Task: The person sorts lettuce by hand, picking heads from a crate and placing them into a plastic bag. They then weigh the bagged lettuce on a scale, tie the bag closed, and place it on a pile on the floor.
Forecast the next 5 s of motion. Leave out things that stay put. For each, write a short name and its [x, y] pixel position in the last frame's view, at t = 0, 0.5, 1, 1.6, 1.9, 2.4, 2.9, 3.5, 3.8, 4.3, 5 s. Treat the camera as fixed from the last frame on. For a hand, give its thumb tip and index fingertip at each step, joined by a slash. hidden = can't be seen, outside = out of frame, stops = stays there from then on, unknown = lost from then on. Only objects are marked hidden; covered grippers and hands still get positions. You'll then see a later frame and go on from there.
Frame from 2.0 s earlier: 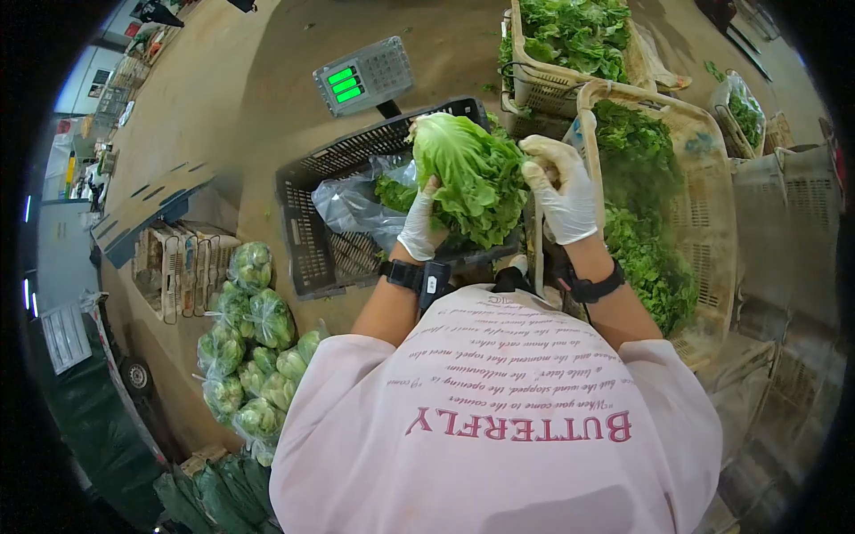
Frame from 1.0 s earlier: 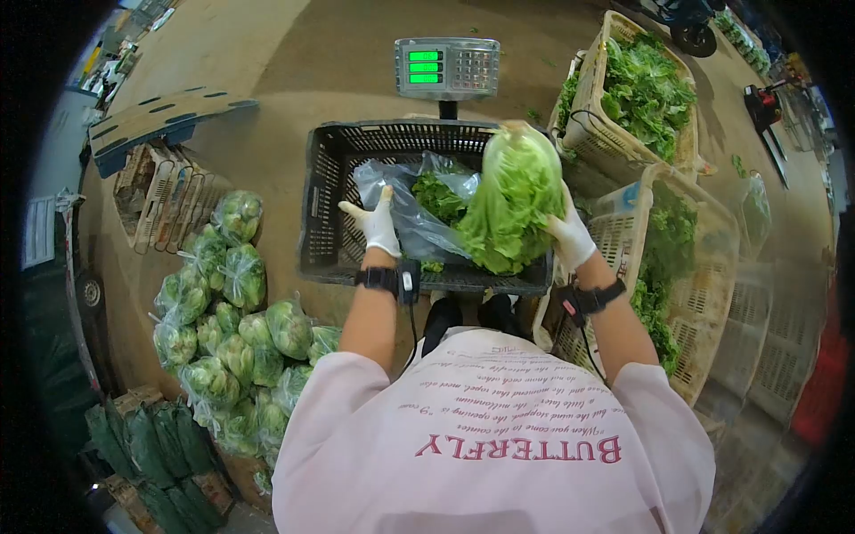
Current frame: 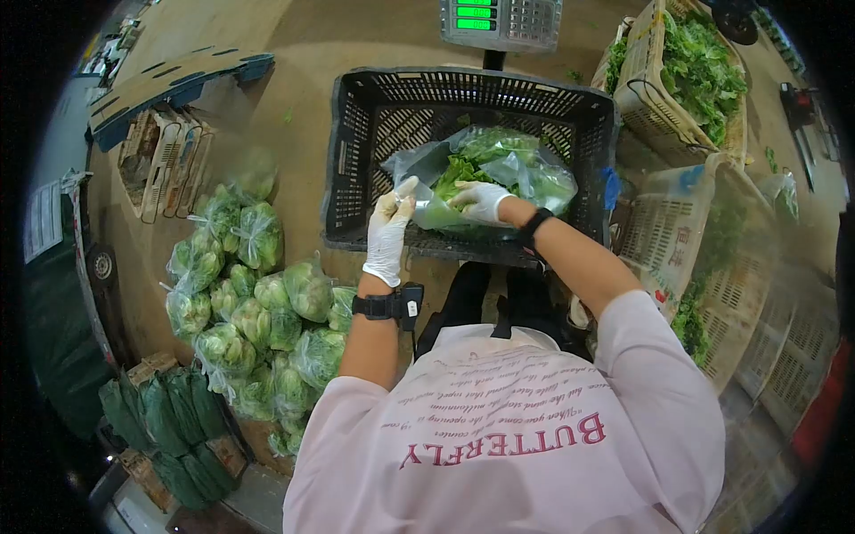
green lettuce head: [457, 191] [474, 196] [478, 197] [468, 220] [482, 224] [462, 203] [480, 207] [465, 204] [469, 202] [478, 206] [444, 216]
clear plastic bag with lettuce: [484, 180] [478, 182] [483, 183] [503, 206] [506, 205] [496, 198] [510, 194] [497, 195] [502, 192] [508, 199] [474, 211]
left hand: [412, 196]/[415, 179] [382, 212]/[368, 202] [426, 167]/[426, 166] [535, 256]/[522, 274] [502, 211]/[498, 216] [472, 203]/[473, 212] [479, 193]/[480, 202] [442, 196]/[442, 228] [477, 204]/[472, 221] [452, 208]/[456, 210] [511, 212]/[499, 214]
right hand: [465, 206]/[456, 198] [527, 197]/[563, 146] [532, 158]/[534, 157] [523, 274]/[500, 228] [536, 195]/[530, 190] [527, 238]/[533, 235] [522, 219]/[519, 224] [554, 161]/[547, 168] [564, 166]/[555, 173] [566, 157]/[554, 163] [513, 201]/[510, 201]

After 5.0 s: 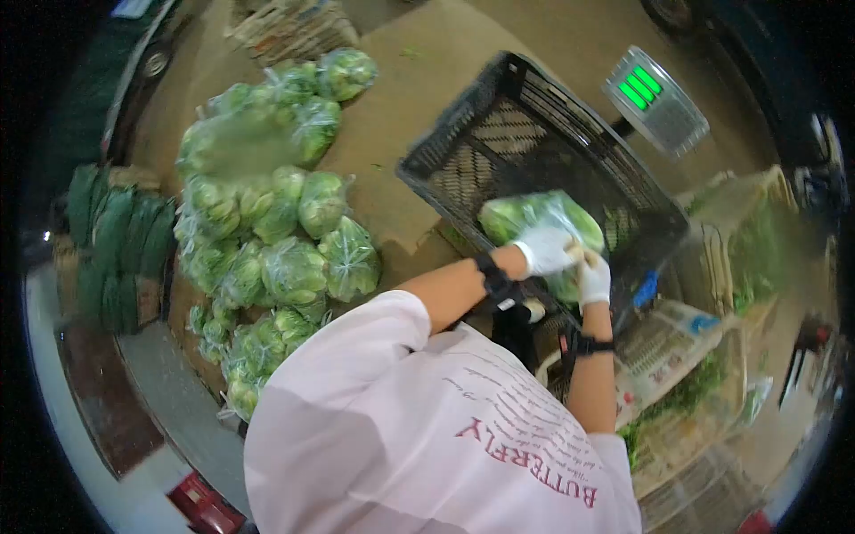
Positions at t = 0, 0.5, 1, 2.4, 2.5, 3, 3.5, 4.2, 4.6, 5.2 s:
clear plastic bag with lettuce: [541, 234] [554, 229] [546, 222] outside outside [305, 505] [293, 511] [316, 504] hidden hidden
clear plastic bag: hidden hidden hidden [459, 476] [459, 476] [459, 476] [459, 476] [462, 485] [461, 504] [467, 531]
left hand: [579, 254]/[564, 250] [520, 204]/[522, 222] [525, 280]/[520, 277] [487, 467]/[497, 460] [483, 466]/[492, 459] [498, 403]/[495, 395] [506, 339]/[503, 338] [480, 404]/[479, 395] [455, 488]/[455, 481] [474, 503]/[499, 506]
right hand: [576, 247]/[572, 246] [607, 228]/[602, 235] [604, 205]/[596, 206] outside outside [277, 497]/[278, 501] [254, 521]/[245, 521] [459, 465]/[455, 462] [456, 498]/[454, 497] outside

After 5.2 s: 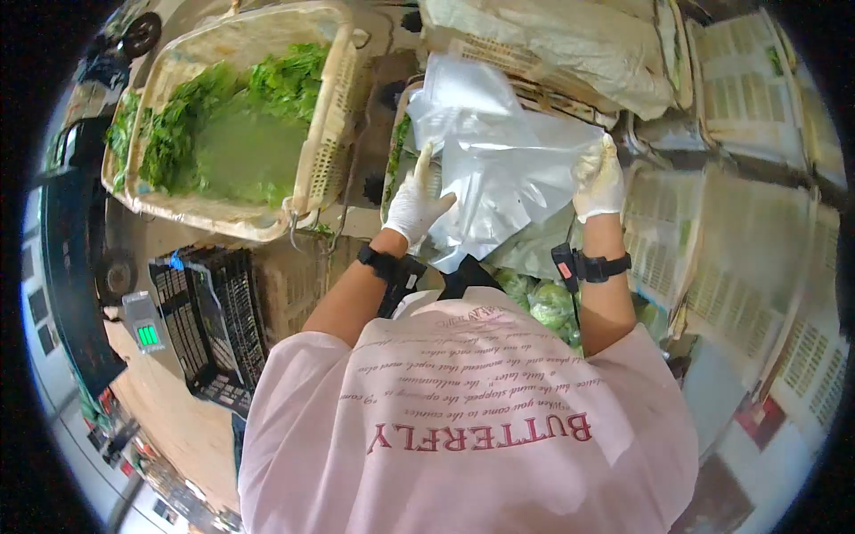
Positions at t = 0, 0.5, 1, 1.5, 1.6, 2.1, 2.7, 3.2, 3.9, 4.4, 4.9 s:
clear plastic bag: [505, 174] [330, 315] [185, 349] [155, 352] [151, 349] [147, 329] [148, 321] [178, 324] [164, 323] [144, 344] [201, 334]
left hand: [446, 201]/[429, 156] [319, 292]/[289, 228] [173, 363]/[172, 360] [126, 359]/[128, 359] [121, 356]/[124, 358] [134, 322]/[139, 326] [141, 378]/[141, 375] [191, 380]/[190, 378] [182, 372]/[182, 371] [178, 386]/[178, 383] [197, 380]/[199, 376]
right hand: [602, 132]/[594, 145] [289, 292]/[285, 306] [170, 338]/[187, 327] [141, 338]/[141, 322] [143, 332]/[149, 323] [135, 302]/[137, 302] [136, 261]/[141, 251] [144, 244]/[147, 243] [131, 282]/[121, 281] [144, 297]/[144, 291] [159, 290]/[158, 269]

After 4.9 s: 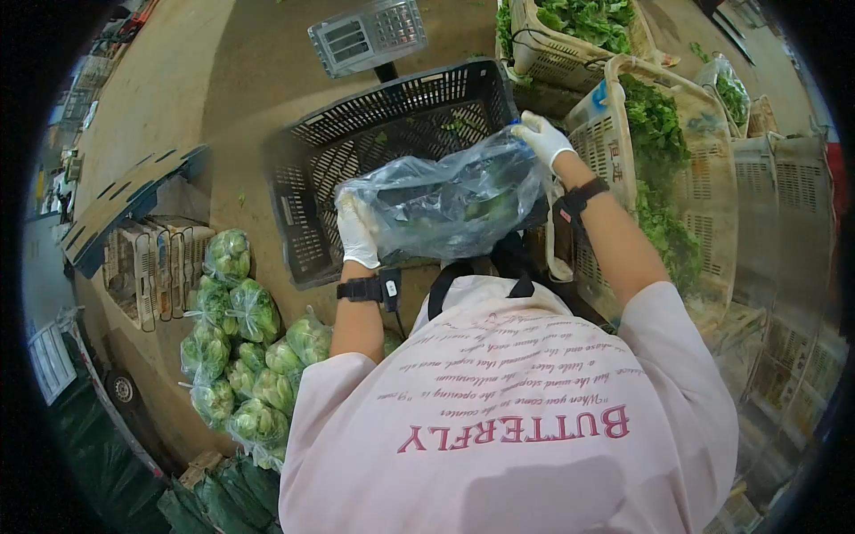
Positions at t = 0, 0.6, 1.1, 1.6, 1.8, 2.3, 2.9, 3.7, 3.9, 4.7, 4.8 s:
clear plastic bag: [444, 200] [461, 197] [453, 190] [451, 188] [455, 185] [455, 176] [447, 181] stops
green lettuce head: hidden hidden hidden hidden hidden hidden [661, 138] [661, 138] [648, 126] [662, 136] [661, 144]
left hand: [345, 193]/[359, 199] [350, 189]/[381, 195] [359, 187]/[379, 187] [351, 173]/[384, 165] [362, 173]/[389, 170] [402, 200]/[377, 185] [419, 192]/[382, 157] [477, 183]/[453, 140] [488, 177]/[470, 132] [476, 187]/[454, 150] [486, 176]/[466, 137]
right hand: [514, 128]/[526, 113] [442, 194]/[439, 191] [430, 157]/[431, 170] [474, 212]/[482, 205] [448, 193]/[455, 191] [553, 198]/[538, 193] [700, 203]/[699, 216] [693, 134]/[697, 142] [670, 102]/[670, 106] [690, 121]/[677, 112] [687, 139]/[678, 128]

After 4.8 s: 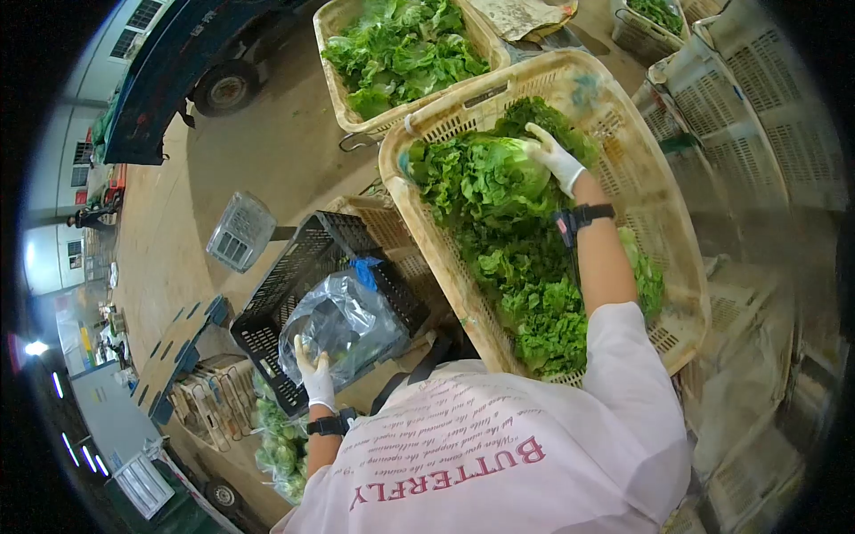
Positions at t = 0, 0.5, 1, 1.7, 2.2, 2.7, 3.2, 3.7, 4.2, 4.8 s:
clear plastic bag: [341, 331] [341, 331] [341, 331] [342, 326] [319, 333] [316, 337] [312, 345] stops
green lettuce head: [510, 180] [524, 224] [407, 324] [318, 348] [330, 321] [333, 328] stops
green lettuce head: [441, 174] [441, 174] [441, 174] [441, 174] [441, 174] [441, 174] [476, 170] [494, 222] [284, 362] [295, 367]
left hand: [321, 348]/[295, 327] [411, 283]/[441, 249] [334, 316]/[396, 316] [304, 362]/[305, 358] [292, 366]/[291, 353] [295, 372]/[291, 365] [278, 369]/[261, 372] [281, 338]/[246, 329] [291, 377]/[259, 366] [305, 379]/[297, 374]
right hand: [527, 161]/[526, 141] [494, 313]/[517, 290] [431, 379]/[377, 330] [312, 354]/[286, 332] [327, 346]/[307, 326] [294, 267]/[294, 254] [466, 160]/[500, 148] [498, 253]/[494, 233] [330, 343]/[301, 297] [301, 372]/[292, 358]

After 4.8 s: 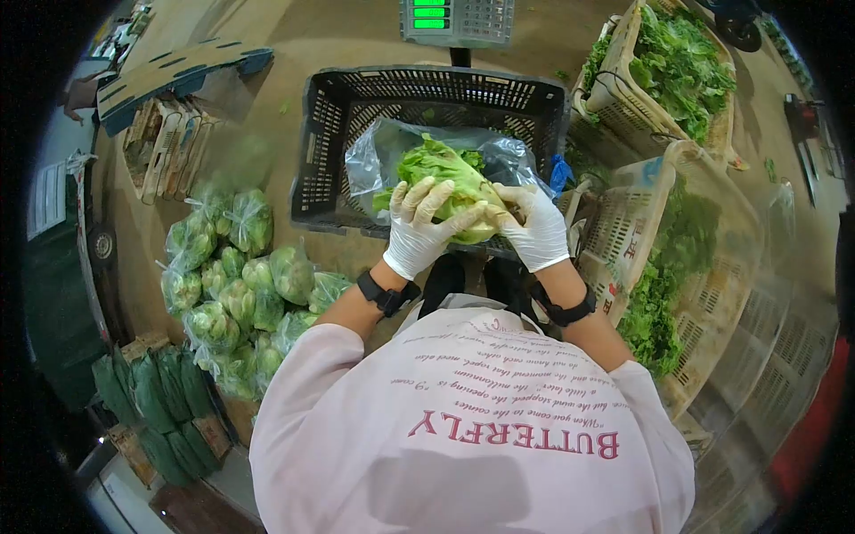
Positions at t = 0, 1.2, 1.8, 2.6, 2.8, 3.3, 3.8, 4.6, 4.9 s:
clear plastic bag: [434, 167] [434, 167] [434, 167] [434, 167] [434, 167] [434, 167] [434, 167] [434, 167] [446, 180]
green lettuce head: [448, 190] [538, 165] [566, 138] [630, 123] [593, 144] [593, 141] [542, 134] [442, 196] [455, 183]
left hand: [456, 215]/[477, 207] [539, 193]/[559, 187] [567, 153]/[557, 130] [594, 145]/[551, 94] [580, 159]/[596, 142] [578, 148]/[593, 143] [507, 131]/[559, 122] [423, 194]/[418, 178] [454, 181]/[450, 166]
right hand: [492, 211]/[498, 188] [684, 114]/[668, 118] [602, 192]/[625, 162] [664, 159]/[636, 135] [650, 168]/[609, 166] [616, 194]/[629, 182] [694, 111]/[711, 93] [507, 195]/[545, 152] [536, 186]/[546, 174]

